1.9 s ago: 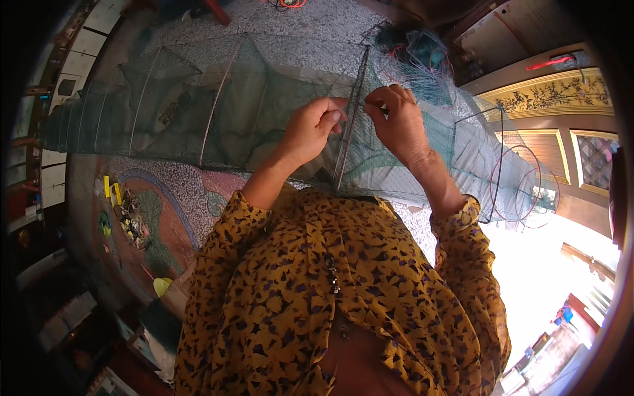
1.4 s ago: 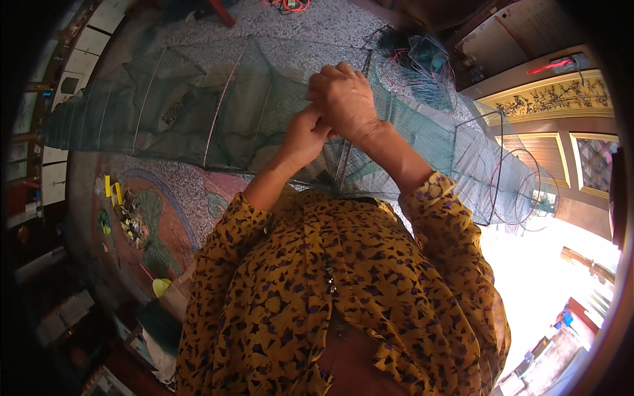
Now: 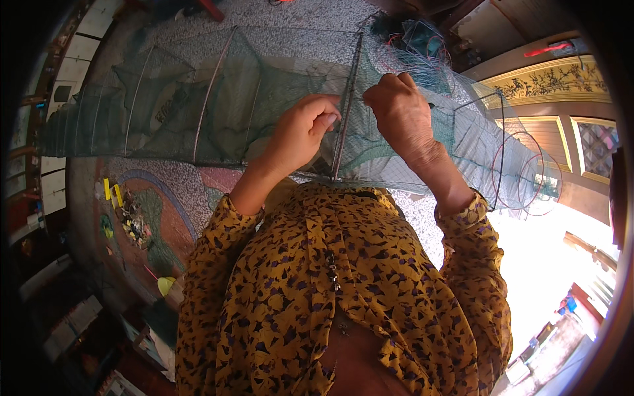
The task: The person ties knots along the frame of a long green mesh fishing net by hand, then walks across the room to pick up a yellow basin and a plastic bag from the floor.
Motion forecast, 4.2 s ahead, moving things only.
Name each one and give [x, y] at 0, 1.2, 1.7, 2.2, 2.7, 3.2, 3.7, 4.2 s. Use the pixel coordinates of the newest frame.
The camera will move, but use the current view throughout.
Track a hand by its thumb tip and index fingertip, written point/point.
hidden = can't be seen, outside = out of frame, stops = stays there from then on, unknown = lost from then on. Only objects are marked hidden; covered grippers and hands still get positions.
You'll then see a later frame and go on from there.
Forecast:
left hand: [331, 114]/[335, 116] [351, 115]/[352, 86] [333, 122]/[335, 122] [332, 122]/[334, 126] [328, 122]/[334, 121] [338, 123]/[333, 100] [328, 118]/[335, 116] [334, 144]/[336, 139]

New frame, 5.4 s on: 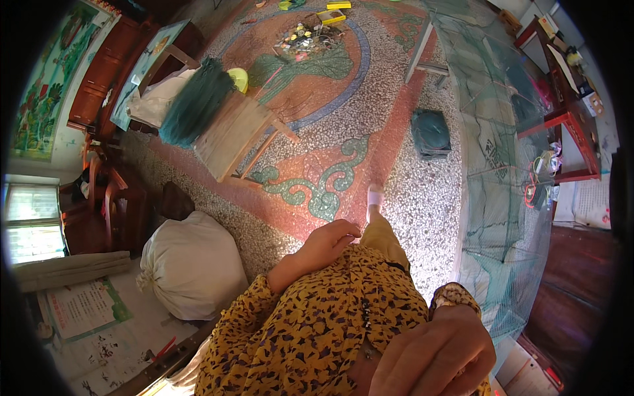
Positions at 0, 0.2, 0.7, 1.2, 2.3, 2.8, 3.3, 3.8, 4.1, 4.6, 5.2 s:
left hand: [352, 238]/[357, 233] [364, 204]/[370, 199] [388, 103]/[392, 101] [367, 33]/[368, 33] [348, 17]/[348, 22] [339, 12]/[335, 19] [325, 8]/[323, 14] outside outside outside outside
right hand: outside [503, 318]/[483, 330] [507, 30]/[495, 15] outside [374, 7]/[373, 9] [371, 4]/[374, 7] outside outside outside outside outside

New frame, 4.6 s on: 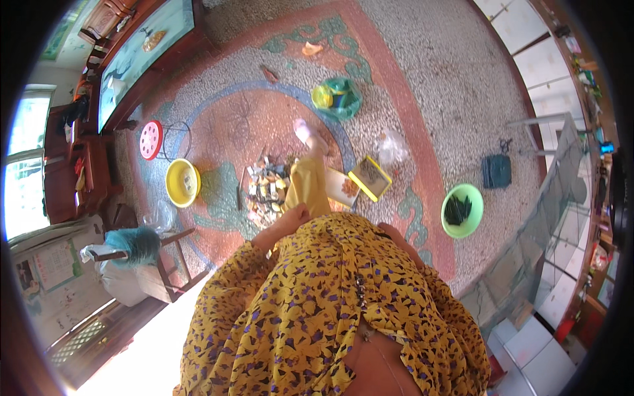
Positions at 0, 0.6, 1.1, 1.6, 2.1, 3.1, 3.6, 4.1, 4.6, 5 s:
left hand: [312, 216]/[304, 215] [291, 151]/[290, 157] [263, 125]/[267, 127] [261, 105]/[268, 112] [295, 105]/[302, 107] [281, 75]/[291, 75] [288, 85]/[294, 83] [285, 102]/[290, 97] [287, 94]/[294, 98] [245, 99]/[251, 103]
right hand: [375, 232]/[374, 230] [337, 123]/[342, 130] [258, 50]/[267, 57] [258, 65]/[266, 59] [268, 77]/[269, 71] [244, 74]/[244, 75] [242, 74]/[245, 72] [243, 76]/[247, 75] [242, 71]/[247, 67] [213, 73]/[219, 68]

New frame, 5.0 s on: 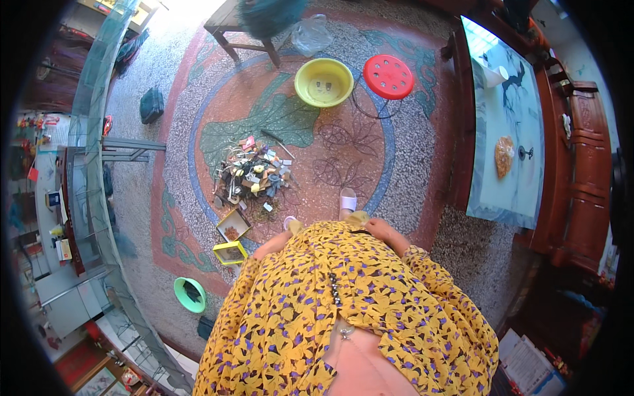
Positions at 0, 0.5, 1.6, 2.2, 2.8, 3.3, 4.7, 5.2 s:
left hand: [295, 244]/[294, 241] [337, 197]/[336, 204] [380, 169]/[382, 175] [370, 192]/[367, 194] [344, 168]/[342, 173] [347, 132]/[344, 138] [293, 101]/[289, 98] [282, 100]/[280, 98]
right hand: [361, 224]/[366, 229] [387, 217]/[390, 225] [438, 140]/[441, 145] [404, 115]/[407, 117] [380, 92]/[384, 93] [388, 75]/[391, 76] [325, 60]/[327, 57] [314, 61]/[314, 59]

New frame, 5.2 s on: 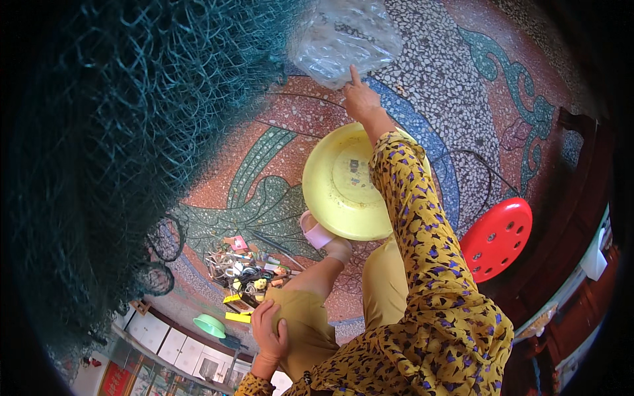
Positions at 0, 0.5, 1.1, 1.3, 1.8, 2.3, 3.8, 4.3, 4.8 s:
yellow plastic basin: [352, 182] [352, 182] [359, 176] [362, 175] [353, 182] [359, 201] [253, 268] [242, 277] [226, 289]
clear plastic bag: [344, 42] [323, 141] [278, 295] [281, 284] [276, 329] [257, 351] [293, 386] [249, 375] [233, 370]
left hand: [283, 320]/[277, 307] [293, 331]/[285, 316] [274, 333]/[272, 325] [272, 328]/[271, 321] [280, 350]/[282, 342] [290, 358]/[294, 348] [306, 384]/[310, 378] [266, 376]/[269, 373] [250, 372]/[253, 369]
right hand: [351, 100]/[350, 88] [333, 224]/[329, 203] [387, 217]/[397, 211] [398, 205]/[401, 202] [398, 227]/[398, 222] [404, 230]/[408, 226] [251, 313]/[253, 303] [242, 316]/[245, 307] [226, 326]/[229, 318]

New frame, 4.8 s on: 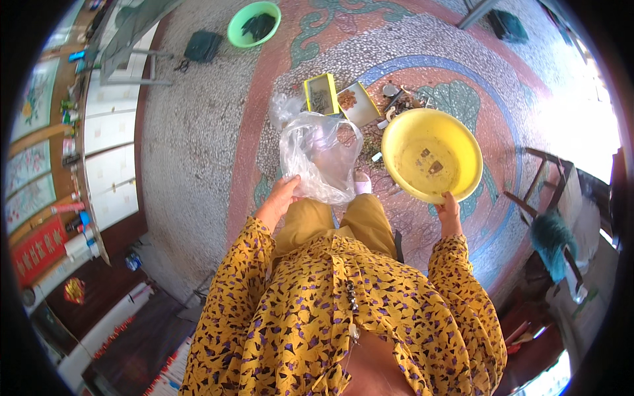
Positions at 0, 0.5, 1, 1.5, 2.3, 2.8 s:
yellow plastic basin: [432, 155] [435, 186] [418, 193] [419, 207] [433, 186] [432, 151]
clear plastic bag: [319, 158] [299, 107] [276, 109] [293, 111] [335, 112] [326, 156]
left hand: [299, 177]/[302, 178] [269, 118]/[273, 123] [252, 113]/[257, 117] [264, 120]/[269, 125] [305, 116]/[308, 121] [297, 152]/[298, 155]
right hand: [443, 193]/[443, 190] [428, 219]/[428, 217] [410, 230]/[409, 228] [409, 239]/[409, 237] [420, 220]/[418, 218] [427, 185]/[422, 184]

